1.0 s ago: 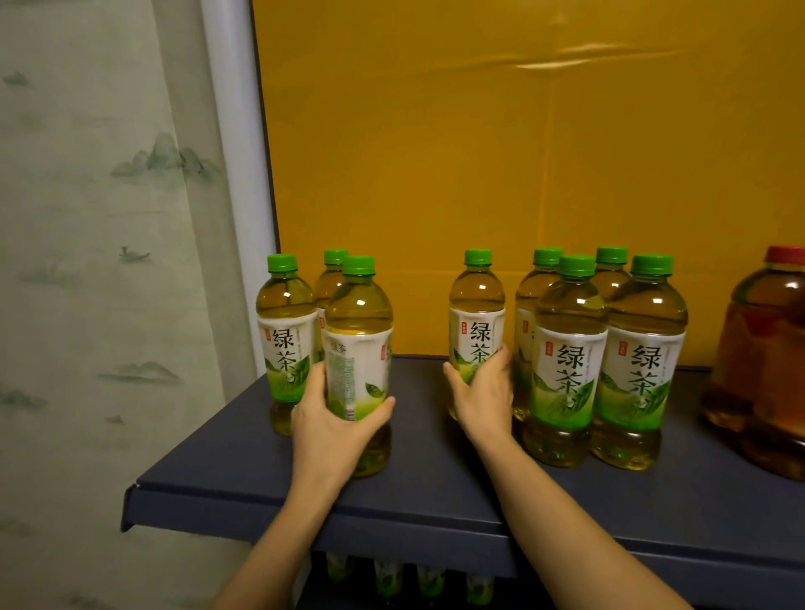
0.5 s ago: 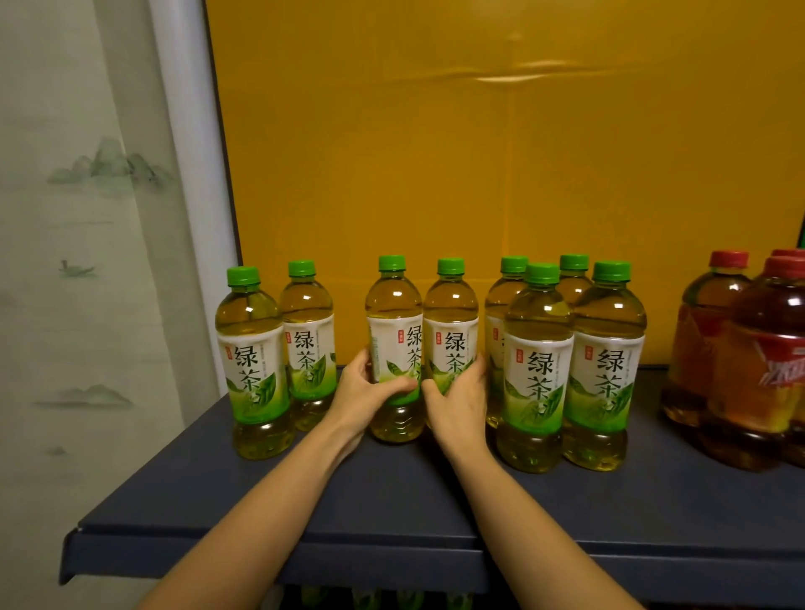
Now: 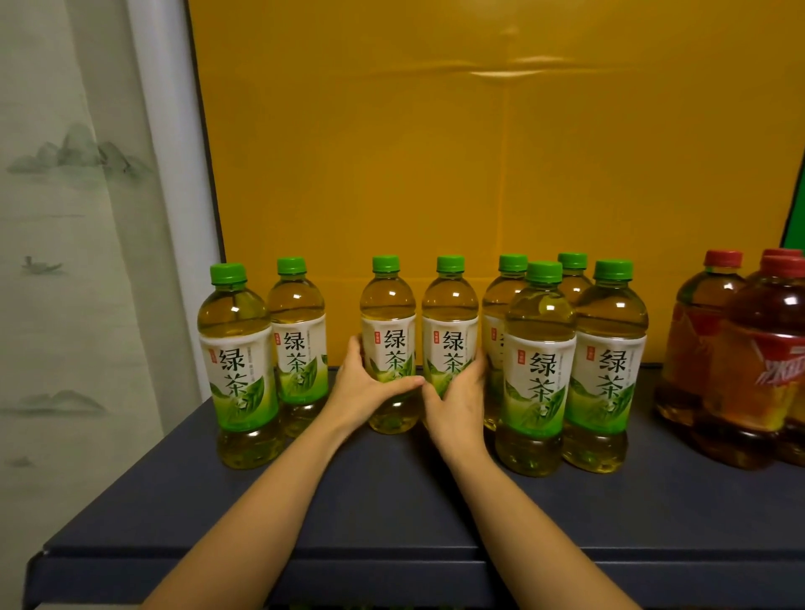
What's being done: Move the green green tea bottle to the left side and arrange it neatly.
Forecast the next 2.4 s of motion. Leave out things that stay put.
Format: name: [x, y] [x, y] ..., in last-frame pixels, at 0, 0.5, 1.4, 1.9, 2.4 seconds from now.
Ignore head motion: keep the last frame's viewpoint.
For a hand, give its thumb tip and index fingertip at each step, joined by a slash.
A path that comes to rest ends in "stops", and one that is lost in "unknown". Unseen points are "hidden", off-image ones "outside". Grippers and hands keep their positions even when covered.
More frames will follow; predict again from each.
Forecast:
green tea bottle: [239, 366] [239, 366] [236, 367] [321, 376] [386, 370]
green tea bottle: [298, 347] [298, 347] [304, 351] [407, 373] [456, 371]
left hand: [423, 382]/[383, 342] [401, 391]/[358, 339] [272, 394]/[240, 375] [352, 411]/[324, 381] [416, 404]/[374, 386]
right hand: [421, 382]/[474, 339] [422, 391]/[470, 343] [277, 391]/[319, 346] [376, 423]/[407, 366] [429, 416]/[475, 365]

